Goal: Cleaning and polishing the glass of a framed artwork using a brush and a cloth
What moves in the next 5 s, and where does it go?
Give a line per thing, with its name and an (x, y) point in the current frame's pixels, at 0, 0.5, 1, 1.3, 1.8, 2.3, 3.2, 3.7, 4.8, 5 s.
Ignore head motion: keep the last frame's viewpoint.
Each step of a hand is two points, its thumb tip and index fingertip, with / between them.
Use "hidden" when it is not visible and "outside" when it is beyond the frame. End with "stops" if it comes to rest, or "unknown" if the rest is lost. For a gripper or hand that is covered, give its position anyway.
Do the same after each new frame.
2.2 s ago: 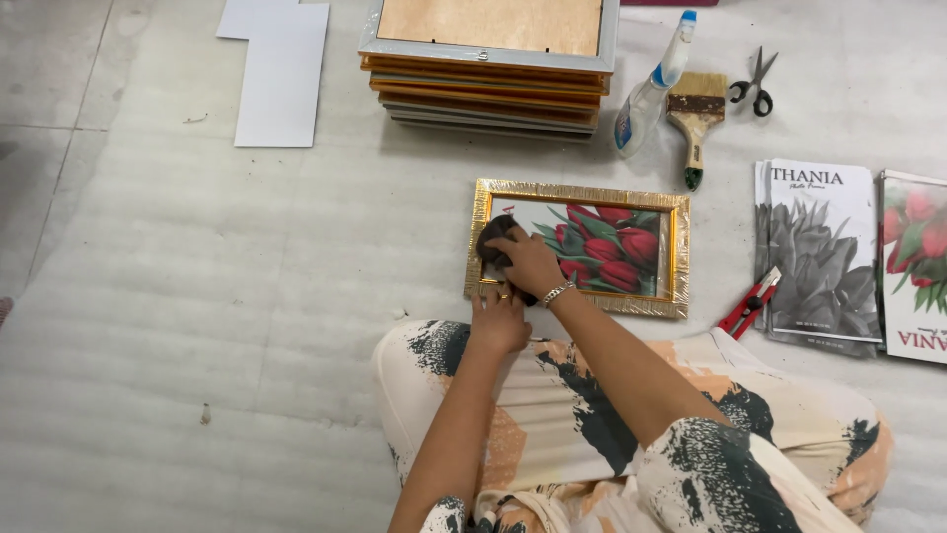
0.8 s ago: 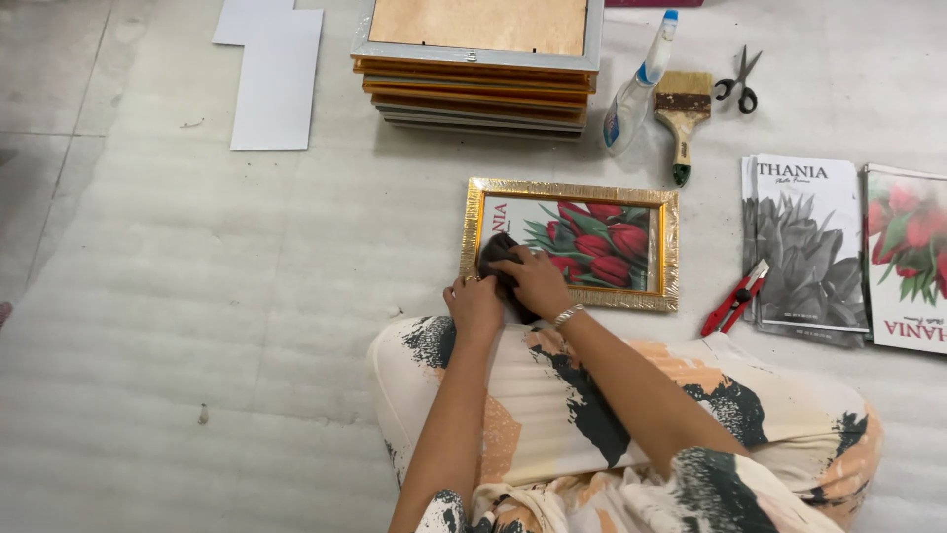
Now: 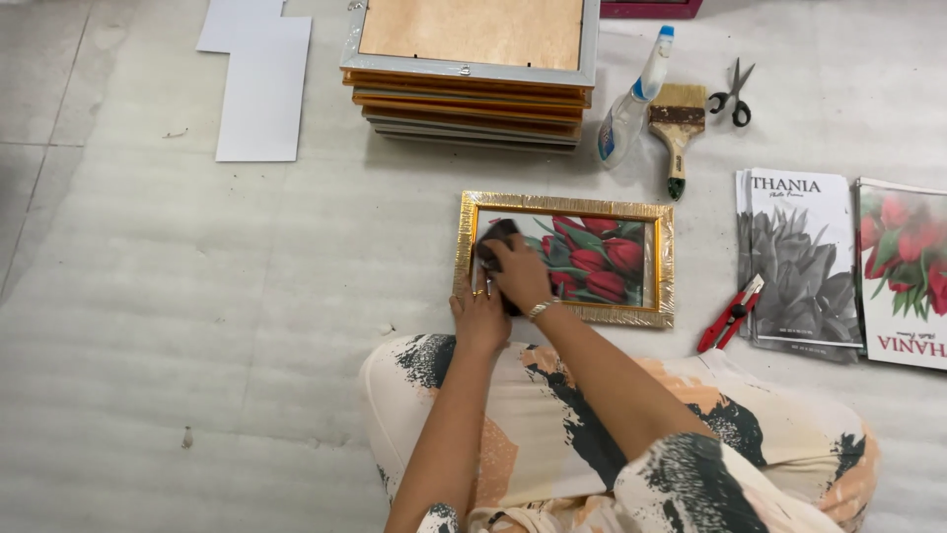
dark cleaning cloth: (499, 244) (644, 238) (483, 217) (612, 232) (520, 222) (489, 267) (537, 233) (527, 289) (612, 225) (615, 288)
left hand: (504, 314)/(493, 278) (503, 307)/(499, 280) (508, 310)/(499, 284) (509, 308)/(504, 287) (510, 310)/(508, 294) (512, 324)/(506, 301) (497, 305)/(492, 275) (501, 310)/(498, 271) (503, 311)/(502, 281) (503, 312)/(502, 282)
right hand: (499, 269)/(490, 244) (641, 260)/(638, 231) (490, 251)/(476, 218) (612, 260)/(601, 223) (516, 254)/(513, 217) (518, 278)/(488, 277) (555, 250)/(529, 229) (559, 311)/(525, 290) (616, 261)/(606, 218) (624, 321)/(606, 278)

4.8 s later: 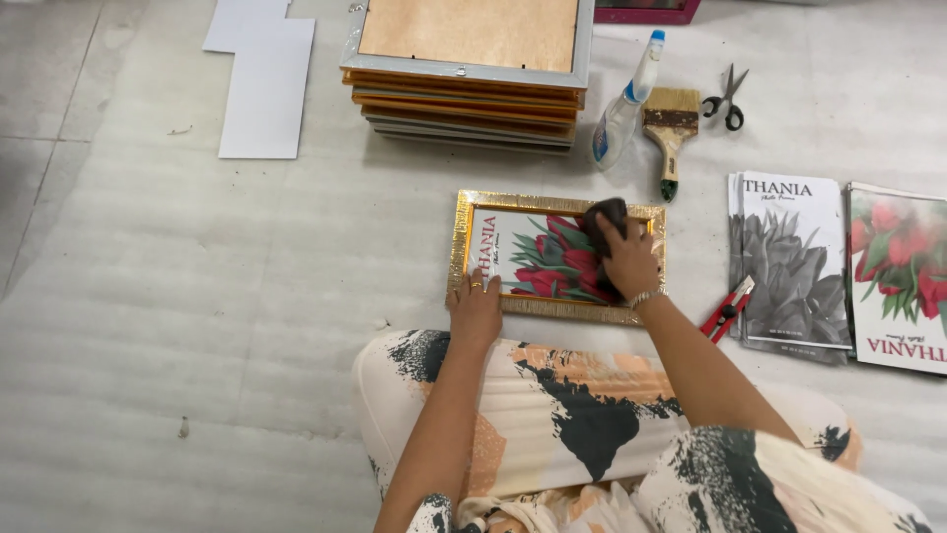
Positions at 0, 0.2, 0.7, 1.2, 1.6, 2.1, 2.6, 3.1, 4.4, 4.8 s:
dark cleaning cloth: (605, 225) (608, 287) (630, 221) (632, 274) (616, 249) (607, 222) (560, 267) (523, 283) (482, 264) (489, 201)
left hand: (496, 309)/(496, 279) (496, 310)/(496, 280) (497, 306)/(495, 278) (498, 302)/(496, 278) (497, 299)/(497, 277) (497, 300)/(498, 281) (497, 297)/(490, 275) (498, 300)/(494, 277) (475, 286)/(474, 281) (453, 269)/(448, 259)
right hand: (609, 260)/(599, 218) (616, 320)/(599, 277) (635, 248)/(629, 213) (642, 285)/(631, 258) (618, 282)/(612, 247) (611, 243)/(612, 212) (587, 282)/(556, 259) (548, 305)/(516, 282) (497, 286)/(470, 263) (506, 215)/(484, 202)

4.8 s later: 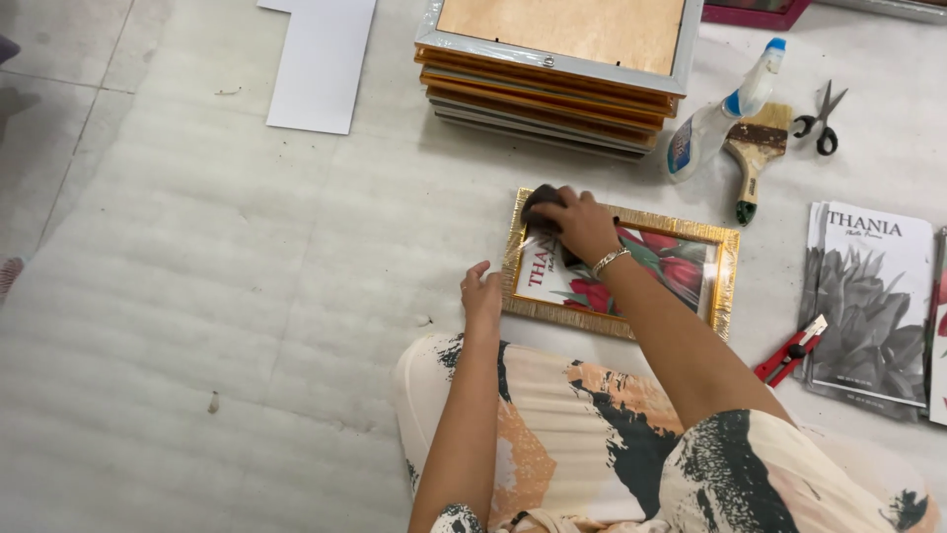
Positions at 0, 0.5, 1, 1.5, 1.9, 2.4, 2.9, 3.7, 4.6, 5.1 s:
dark cleaning cloth: (545, 210) (578, 309) (563, 294) (620, 249) (640, 266) (658, 323) (692, 268) (656, 294) (598, 278) (573, 297)
left hand: (499, 279)/(493, 265) (526, 303)/(523, 269) (531, 306)/(534, 282) (533, 309)/(537, 293) (536, 308)/(541, 290) (522, 296)/(524, 275) (519, 295)/(501, 260) (544, 324)/(536, 283) (551, 326)/(548, 299) (553, 334)/(544, 294)
right hand: (562, 227)/(539, 211) (589, 316)/(564, 295) (583, 321)/(555, 290) (613, 280)/(611, 243) (655, 297)/(634, 260) (668, 354)/(651, 313) (688, 299)/(691, 259) (660, 323)/(658, 291) (628, 295)/(596, 275) (597, 321)/(574, 293)

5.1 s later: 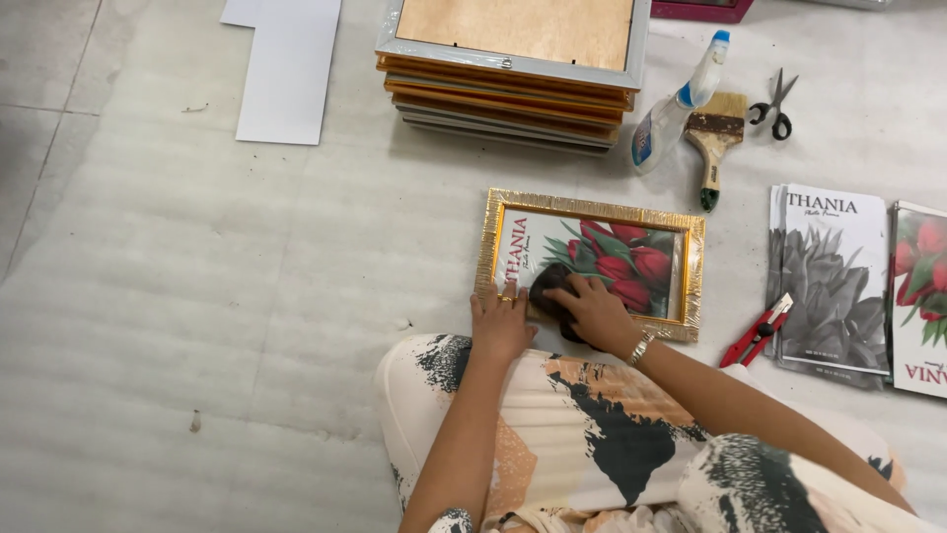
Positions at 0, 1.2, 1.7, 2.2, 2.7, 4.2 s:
dark cleaning cloth: (552, 292) (526, 232) (581, 215) (608, 280) (632, 306) (617, 292)
left hand: (535, 329)/(524, 290) (535, 326)/(525, 294) (529, 316)/(526, 295) (530, 300)/(529, 290) stops
right hand: (577, 313)/(553, 288) (545, 256)/(523, 232) (593, 241)/(577, 209) (625, 306)/(603, 268) (641, 332)/(631, 291) (639, 310)/(616, 284)

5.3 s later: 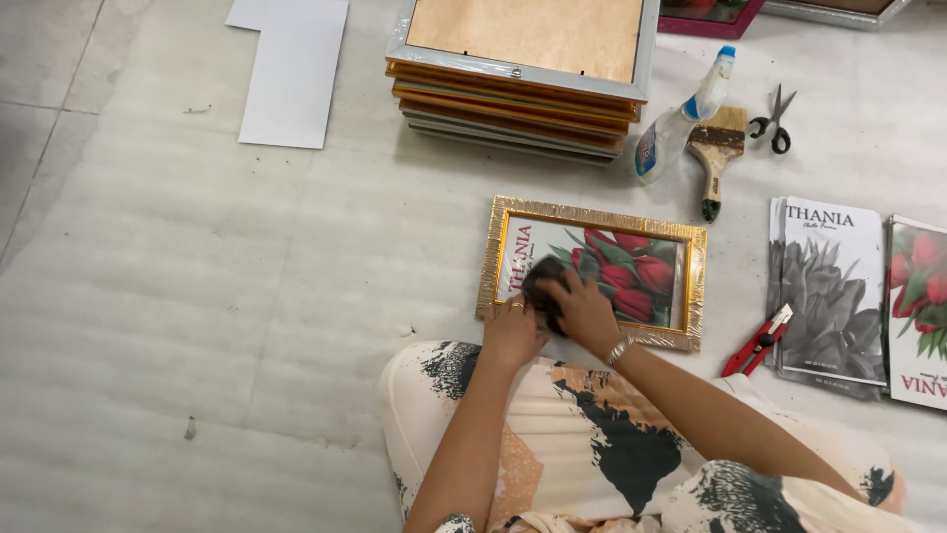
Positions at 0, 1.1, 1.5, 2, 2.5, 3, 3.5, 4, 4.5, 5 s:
dark cleaning cloth: (545, 284) (544, 227) (582, 257) (605, 306) (654, 273) (678, 245) (643, 272) (570, 294) (541, 282) (506, 254)
left hand: (544, 338)/(528, 306) (543, 329)/(531, 301) (541, 326)/(532, 307) (536, 314)/(530, 310) stops
right hand: (565, 308)/(543, 278) (560, 255)/(539, 225) (604, 281)/(575, 250) (621, 337)/(599, 298) (655, 309)/(652, 272) (679, 270)/(682, 235) (658, 293)/(633, 266) (594, 315)/(564, 288) (560, 296)/(530, 276) (531, 274)/(501, 251)

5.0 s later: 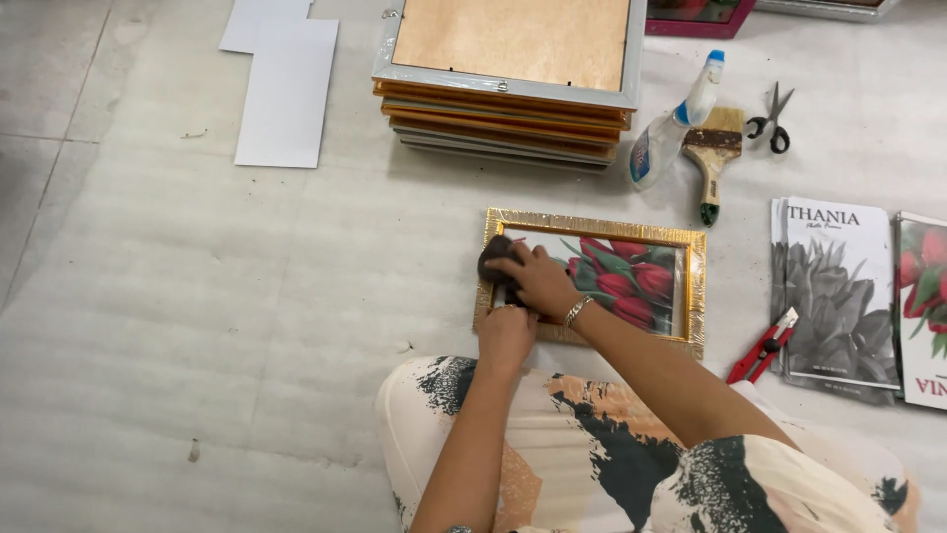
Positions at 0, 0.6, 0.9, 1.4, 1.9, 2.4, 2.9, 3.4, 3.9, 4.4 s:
dark cleaning cloth: (499, 262) (682, 266) (579, 239) (658, 282) (512, 264) (648, 303) (544, 292) (601, 308) (600, 316) (555, 279)
left hand: (531, 317)/(524, 323) (533, 323)/(525, 326) (534, 333)/(526, 317) (534, 333)/(525, 305) (532, 337)/(519, 312) (536, 341)/(522, 309) (534, 342)/(524, 311) (521, 331)/(513, 299) (514, 325)/(508, 297) (521, 335)/(521, 310)
right hand: (525, 281)/(494, 259) (670, 297)/(681, 257) (565, 272)/(573, 229) (647, 311)/(651, 269) (534, 292)/(511, 263) (653, 330)/(640, 299) (567, 311)/(537, 293) (617, 334)/(592, 310) (621, 340)/(591, 315) (561, 307)/(548, 274)

